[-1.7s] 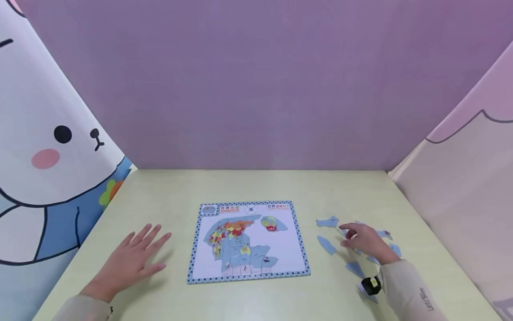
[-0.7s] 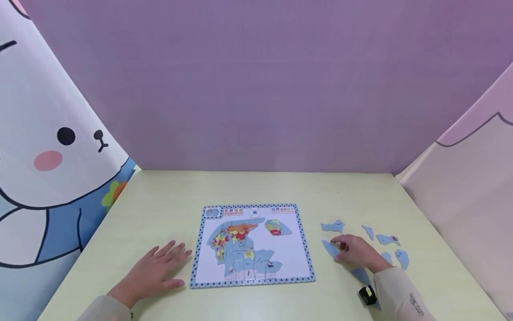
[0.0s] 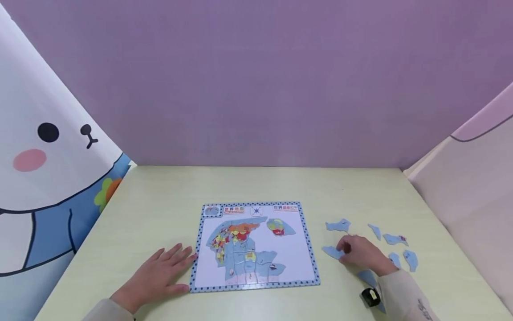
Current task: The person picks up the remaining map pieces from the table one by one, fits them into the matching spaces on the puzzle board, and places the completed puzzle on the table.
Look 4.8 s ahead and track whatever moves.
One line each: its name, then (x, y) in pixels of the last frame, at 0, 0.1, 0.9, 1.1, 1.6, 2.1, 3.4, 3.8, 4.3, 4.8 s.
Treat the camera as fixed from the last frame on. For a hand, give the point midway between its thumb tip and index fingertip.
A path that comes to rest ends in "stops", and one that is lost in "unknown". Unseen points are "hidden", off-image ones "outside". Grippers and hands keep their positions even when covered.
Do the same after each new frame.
light blue leaf-shaped puzzle piece: (333, 253) (333, 253) (333, 252) (332, 252) (331, 250) (322, 246) (287, 249) (285, 249) (274, 249) (262, 250)
right hand: (338, 256) (338, 256) (337, 257) (336, 255) (337, 253) (328, 249) (293, 250) (291, 251) (280, 249) (267, 250)

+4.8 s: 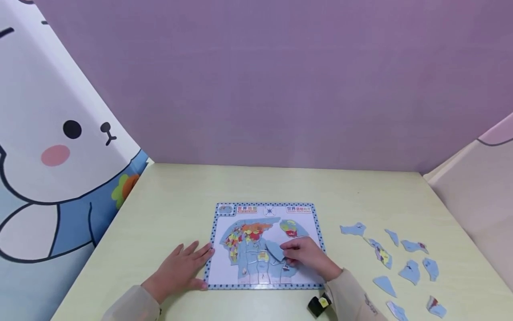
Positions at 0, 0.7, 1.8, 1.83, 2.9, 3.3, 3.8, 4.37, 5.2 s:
light blue leaf-shaped puzzle piece: (274, 251) (259, 248) (238, 250) (237, 250) (222, 255) stops
right hand: (280, 250) (262, 249) (242, 251) (242, 251) (224, 253) (223, 252) (225, 255) (221, 256) (217, 256)

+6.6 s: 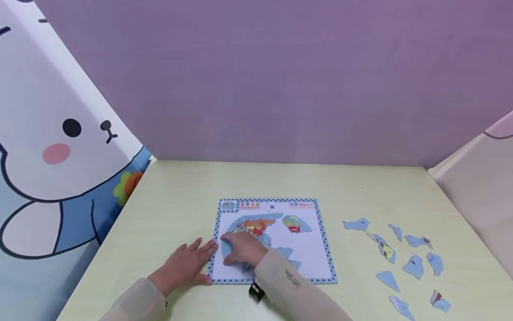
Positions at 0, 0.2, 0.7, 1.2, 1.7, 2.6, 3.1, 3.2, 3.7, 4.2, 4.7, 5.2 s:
right hand: (219, 252) (225, 250) (250, 240) (290, 229) (315, 228) (341, 229) (349, 225) (350, 225) (353, 225) stops

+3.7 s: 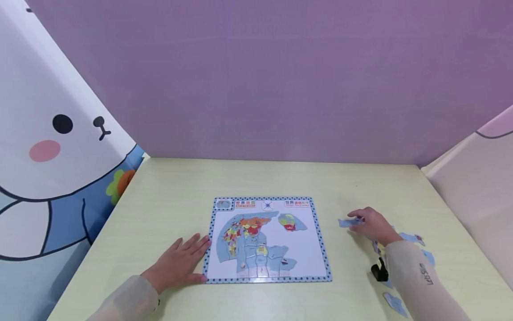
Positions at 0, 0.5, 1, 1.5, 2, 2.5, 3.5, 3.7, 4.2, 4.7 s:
light blue elongated wavy puzzle piece: (351, 222) (351, 222) (351, 221) (350, 222) (350, 222) (350, 222) (348, 218) (347, 218) (341, 220) (334, 222)

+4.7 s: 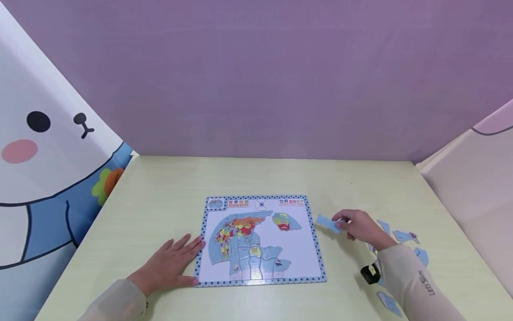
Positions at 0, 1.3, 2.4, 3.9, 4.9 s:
light blue elongated wavy puzzle piece: (329, 224) (310, 234) (293, 231) (281, 236) (274, 240)
right hand: (333, 225) (314, 230) (301, 223) (288, 228) (281, 230)

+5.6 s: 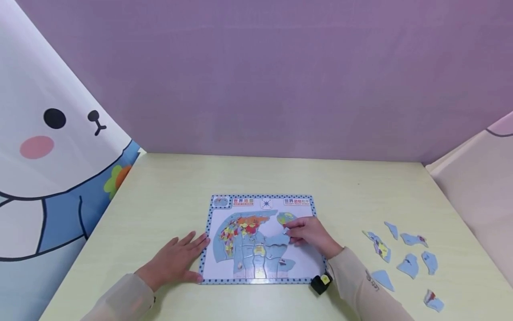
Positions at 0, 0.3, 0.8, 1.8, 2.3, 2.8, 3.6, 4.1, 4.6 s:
right hand: (284, 231) (283, 230) (283, 231) (284, 234) (283, 234) (282, 235) (282, 235) (283, 236) (294, 235)

